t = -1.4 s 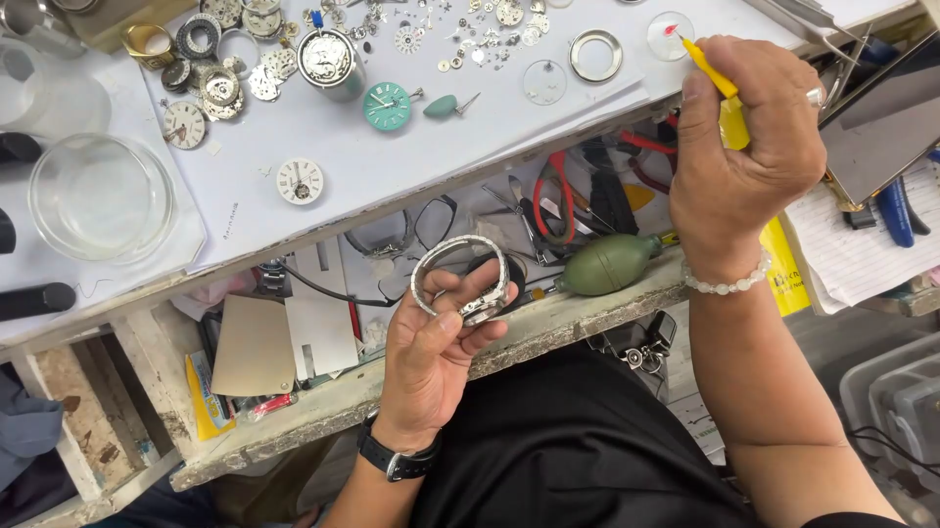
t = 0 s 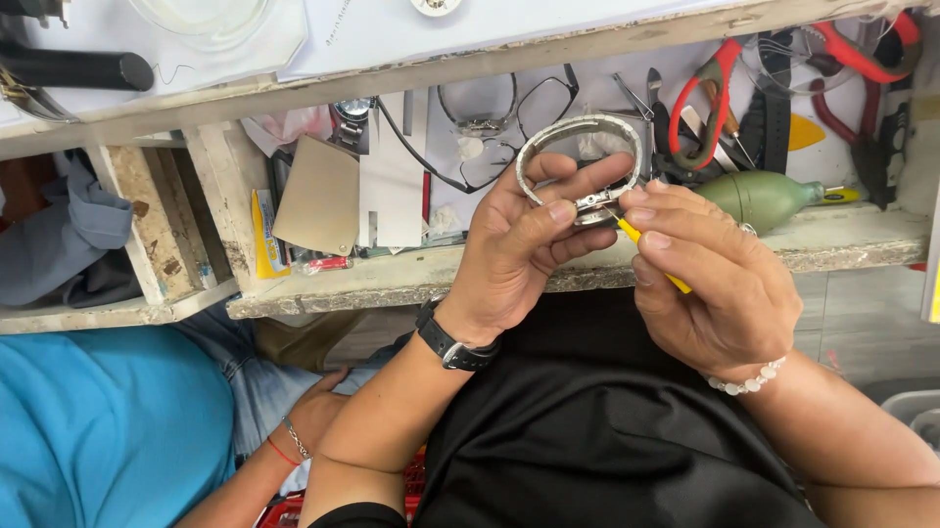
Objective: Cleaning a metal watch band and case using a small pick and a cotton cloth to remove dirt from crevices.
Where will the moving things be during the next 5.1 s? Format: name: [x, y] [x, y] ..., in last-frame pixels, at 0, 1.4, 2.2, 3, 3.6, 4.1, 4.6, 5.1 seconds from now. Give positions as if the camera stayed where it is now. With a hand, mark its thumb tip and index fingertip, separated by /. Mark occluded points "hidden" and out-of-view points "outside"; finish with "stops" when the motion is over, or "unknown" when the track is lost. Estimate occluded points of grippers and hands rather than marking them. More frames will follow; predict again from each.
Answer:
right hand: [648, 263]/[656, 246] [633, 251]/[637, 238] stops

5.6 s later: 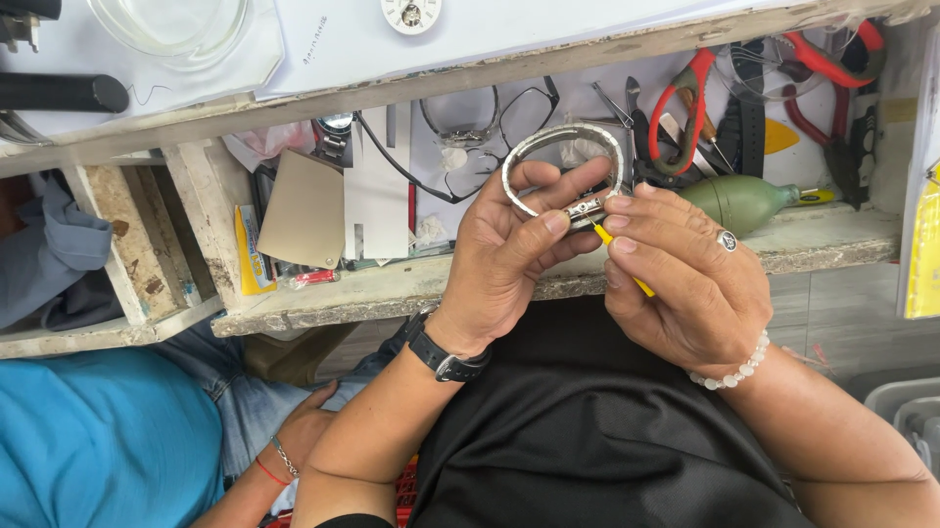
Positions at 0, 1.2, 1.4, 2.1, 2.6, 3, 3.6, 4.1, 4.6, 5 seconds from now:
silver metal watch with link band: [562, 175] [565, 183] [555, 187] [672, 271] [607, 239] [595, 242] [580, 260] [585, 259] stops
yellow-handled pick: [623, 258] [681, 239] [728, 206] [707, 198] [746, 187] [689, 227] [636, 264] [622, 265] stops
left hand: [563, 219]/[555, 186] [576, 242]/[548, 224] [575, 243]/[562, 249] [493, 258]/[599, 152] [571, 201]/[626, 176] [557, 217]/[611, 168] [537, 237]/[601, 165] [552, 251]/[587, 168] stops
right hand: [616, 258]/[620, 246] [668, 238]/[673, 221] [731, 217]/[733, 193] [717, 248]/[664, 243] [703, 196]/[695, 205] [668, 237]/[679, 228] [633, 275]/[649, 274] [632, 297]/[633, 280] stops

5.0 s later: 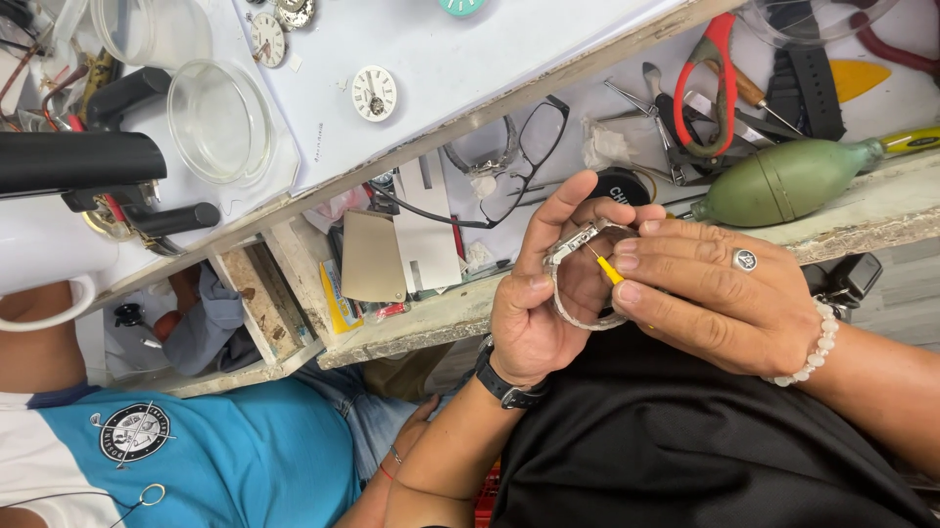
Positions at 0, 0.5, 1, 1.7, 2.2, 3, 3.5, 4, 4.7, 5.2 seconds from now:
silver metal watch with link band: [593, 274] [594, 274] [595, 275] [594, 274] [595, 275] [592, 273] [584, 261] [585, 258] [583, 254] [586, 244]
yellow-handled pick: [615, 277] [614, 274] [617, 275] [619, 276] [622, 275] [628, 271] [658, 263] outside outside [938, 77]
left hand: [553, 274]/[589, 184] [555, 276]/[588, 184] [555, 275]/[588, 182] [552, 272]/[587, 182] [553, 273]/[589, 182] [546, 266]/[584, 178] [527, 237]/[582, 172] [508, 235]/[596, 182] [509, 226]/[595, 177] [516, 211]/[598, 165]
right hand: [636, 314]/[623, 293] [636, 313]/[619, 290] [638, 313]/[621, 290] [641, 314]/[623, 291] [641, 313]/[627, 289] [643, 303]/[639, 283] [658, 274]/[661, 263] outside outside [939, 107]/outside

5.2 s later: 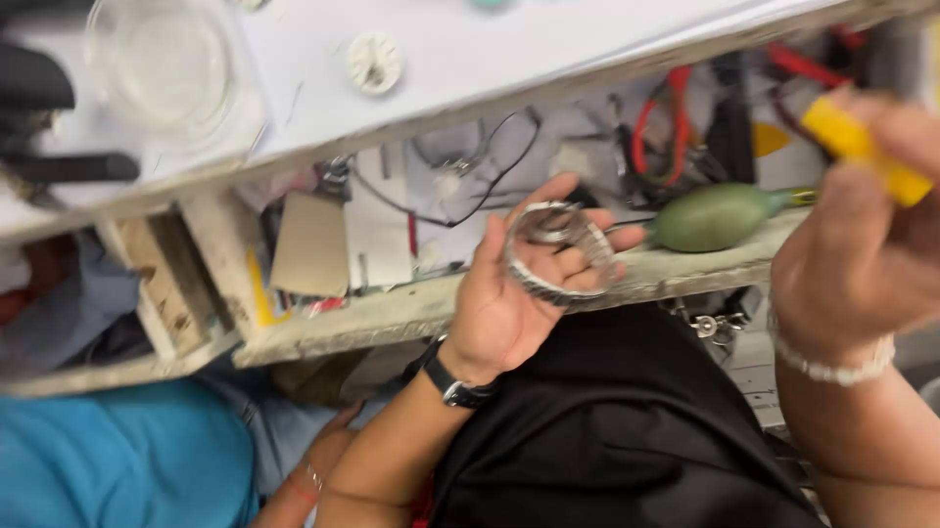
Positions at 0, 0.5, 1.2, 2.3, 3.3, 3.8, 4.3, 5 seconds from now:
yellow-handled pick: [864, 150] [626, 257] stops
left hand: [496, 216]/[577, 182] [504, 228]/[574, 189] [512, 236]/[577, 191] stops
right hand: [864, 173]/[884, 132] [627, 263]/[630, 251] [625, 262]/[627, 257] [612, 252]/[620, 249] [608, 254]/[620, 249] [616, 258]/[621, 251] stops

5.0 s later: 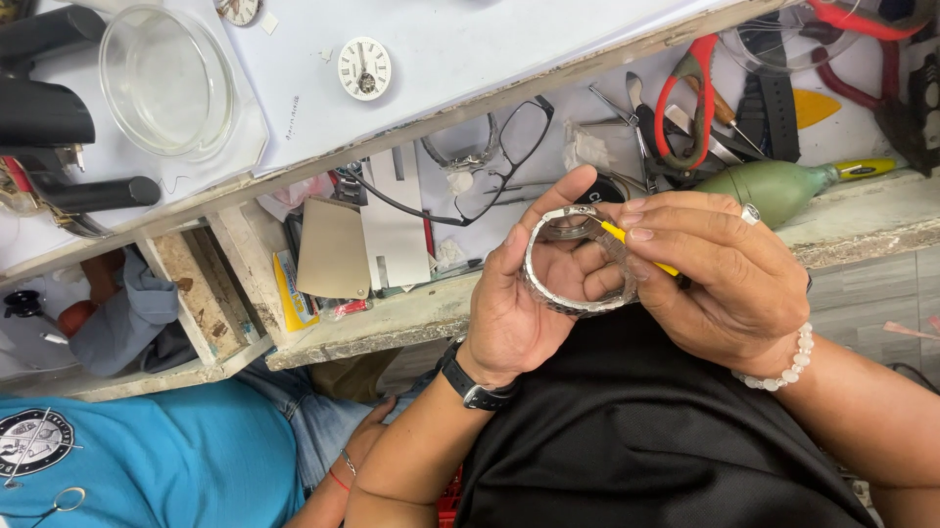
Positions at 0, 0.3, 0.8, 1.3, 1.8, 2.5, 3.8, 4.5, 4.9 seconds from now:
silver metal watch with link band: [580, 261] [582, 262] [580, 264] [582, 264] [582, 263] [582, 263] [563, 301] stops
yellow-handled pick: [637, 248] [639, 247] [643, 249] [641, 251] [641, 253] [638, 253] [696, 258] [683, 270] [681, 270]
left hand: [523, 227]/[590, 173] [523, 229]/[590, 174] [527, 233]/[588, 172] [528, 235]/[589, 174] [528, 237]/[590, 175] [531, 234]/[589, 175] [535, 257]/[622, 192] stops
right hand: [630, 243]/[638, 241] [635, 243]/[639, 240] [643, 247]/[646, 242] [637, 250]/[640, 246] [639, 252]/[639, 247] [639, 254]/[640, 247] [708, 259]/[695, 245] [688, 276]/[681, 259] [690, 275]/[678, 261]

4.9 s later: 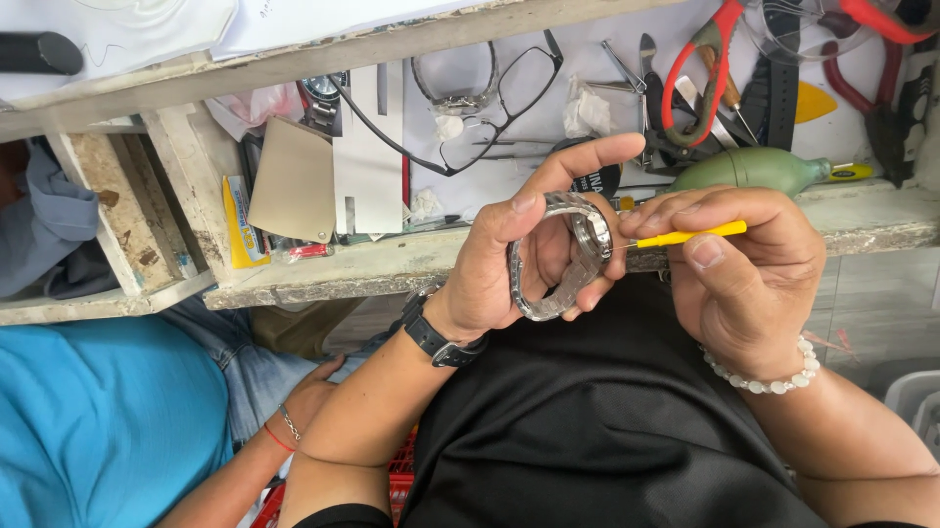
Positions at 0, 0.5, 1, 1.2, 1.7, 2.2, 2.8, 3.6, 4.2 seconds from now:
silver metal watch with link band: [560, 255] [562, 255] [563, 255] [562, 253] [563, 252] [564, 252] [550, 250] [395, 258] [410, 256]
yellow-handled pick: [687, 235] [683, 234] [684, 233] [685, 232] [687, 232] [687, 232] [856, 151] hidden hidden
small crumpled white cloth: [587, 109] [587, 109] [587, 109] [587, 109] [587, 109] [587, 109] [587, 109] [587, 109] [561, 128]
left hand: [546, 201]/[635, 145] [547, 204]/[637, 144] [551, 204]/[637, 141] [546, 200]/[635, 142] [547, 194]/[635, 140] [545, 193]/[636, 141] [528, 182]/[626, 136] [340, 207]/[450, 167] [363, 217]/[467, 169]
right hand: [696, 240]/[686, 225] [689, 238]/[686, 222] [688, 237]/[685, 221] [688, 237]/[687, 220] [689, 235]/[687, 218] [693, 235]/[684, 220] [871, 162]/[860, 130] outside [581, 139]/[591, 132]

